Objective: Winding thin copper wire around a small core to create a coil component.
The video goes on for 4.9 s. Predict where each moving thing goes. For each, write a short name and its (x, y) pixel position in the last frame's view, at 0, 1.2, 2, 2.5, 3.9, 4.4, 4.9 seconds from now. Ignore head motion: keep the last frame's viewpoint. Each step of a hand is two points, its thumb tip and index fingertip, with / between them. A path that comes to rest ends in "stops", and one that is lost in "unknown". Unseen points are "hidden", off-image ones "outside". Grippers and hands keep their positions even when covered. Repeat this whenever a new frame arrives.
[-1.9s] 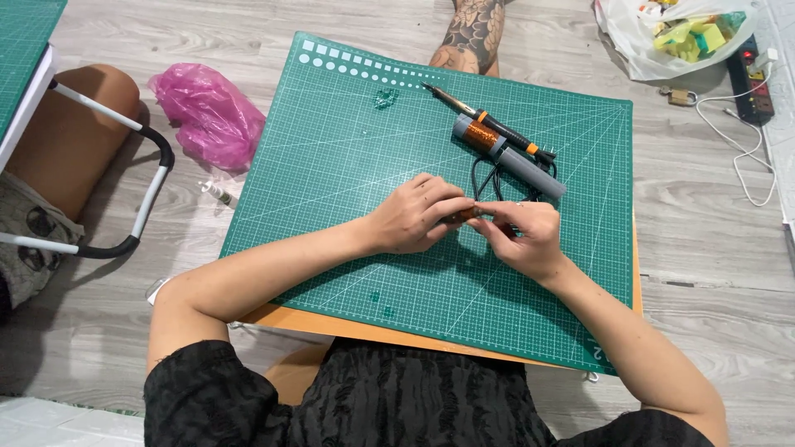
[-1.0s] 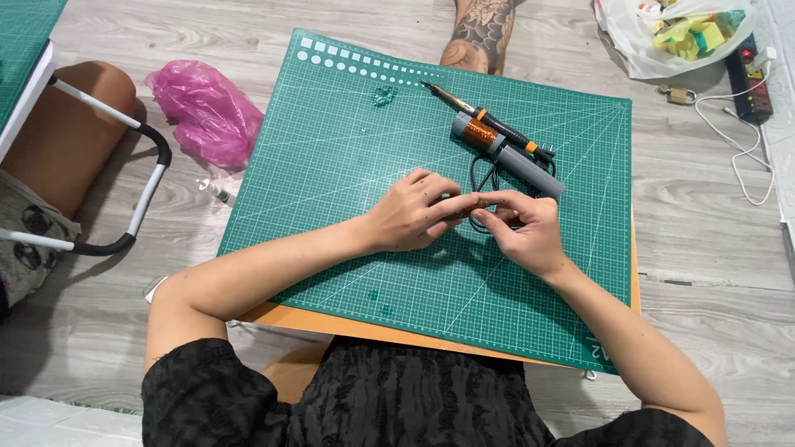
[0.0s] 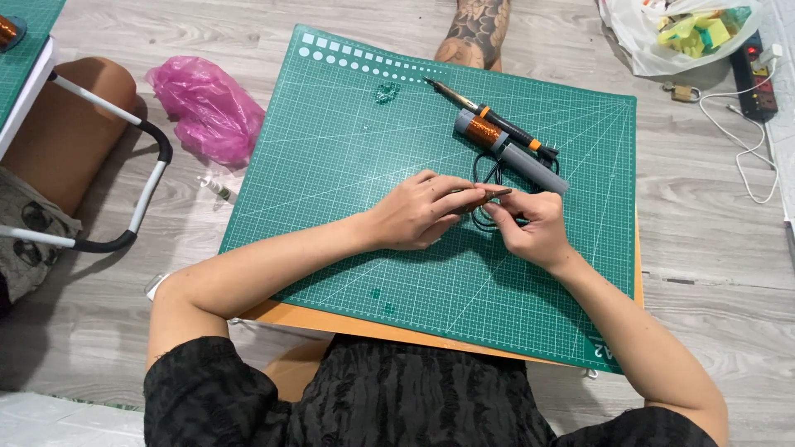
right hand: (487, 203)/(477, 185) (473, 211)/(469, 196) (478, 210)/(471, 197) (480, 210)/(466, 193) (483, 206)/(468, 188) (478, 209)/(470, 192) (484, 206)/(468, 186)

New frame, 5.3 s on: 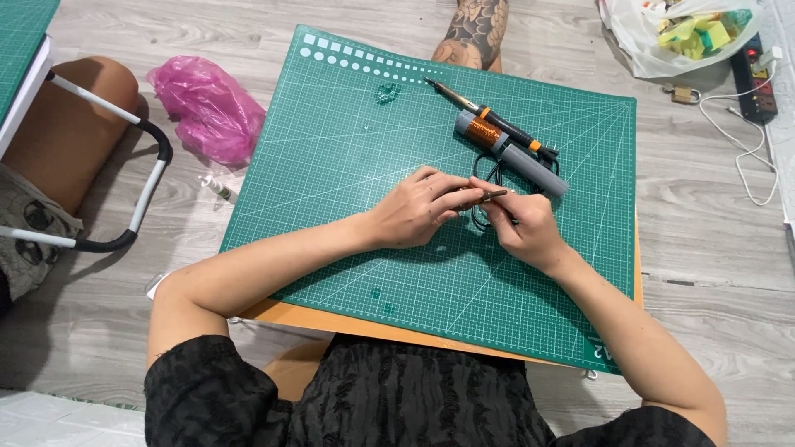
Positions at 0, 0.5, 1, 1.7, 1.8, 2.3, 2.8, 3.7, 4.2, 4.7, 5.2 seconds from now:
small rod core wound with copper wire: (477, 201) (477, 201) (473, 200) (468, 215) (467, 215) (467, 219) (470, 219) (476, 207) (471, 210) (471, 205) (466, 204)
left hand: (458, 214)/(486, 189) (465, 213)/(485, 192) (464, 208)/(484, 190) (466, 219)/(481, 199) (468, 221)/(478, 202) (466, 221)/(480, 207) (461, 227)/(481, 210) (461, 219)/(484, 198) (465, 217)/(482, 203) (461, 206)/(479, 195) (461, 203)/(475, 189)
right hand: (487, 199)/(471, 179) (481, 199)/(470, 185) (479, 202)/(470, 178) (475, 213)/(471, 198) (473, 215)/(469, 199) (471, 216)/(467, 198) (475, 217)/(469, 203) (479, 209)/(470, 193) (480, 212)/(464, 193) (482, 211)/(460, 182) (480, 211)/(462, 175)

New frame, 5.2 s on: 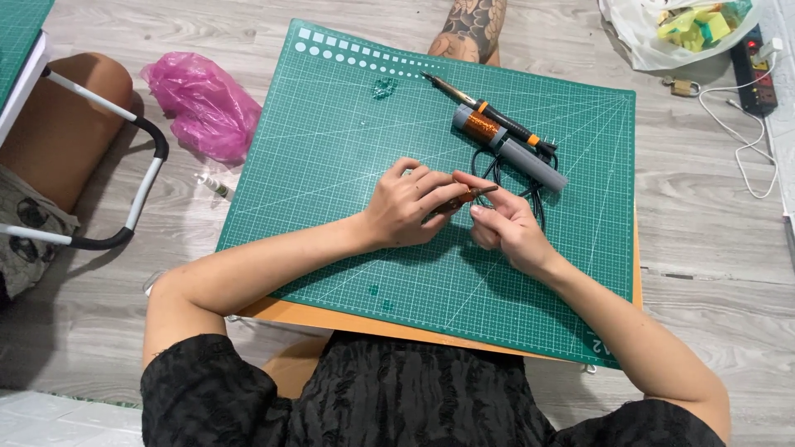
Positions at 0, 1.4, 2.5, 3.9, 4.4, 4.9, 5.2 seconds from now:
right hand: (477, 207)/(459, 170) (476, 205)/(465, 184) (474, 208)/(466, 189) stops

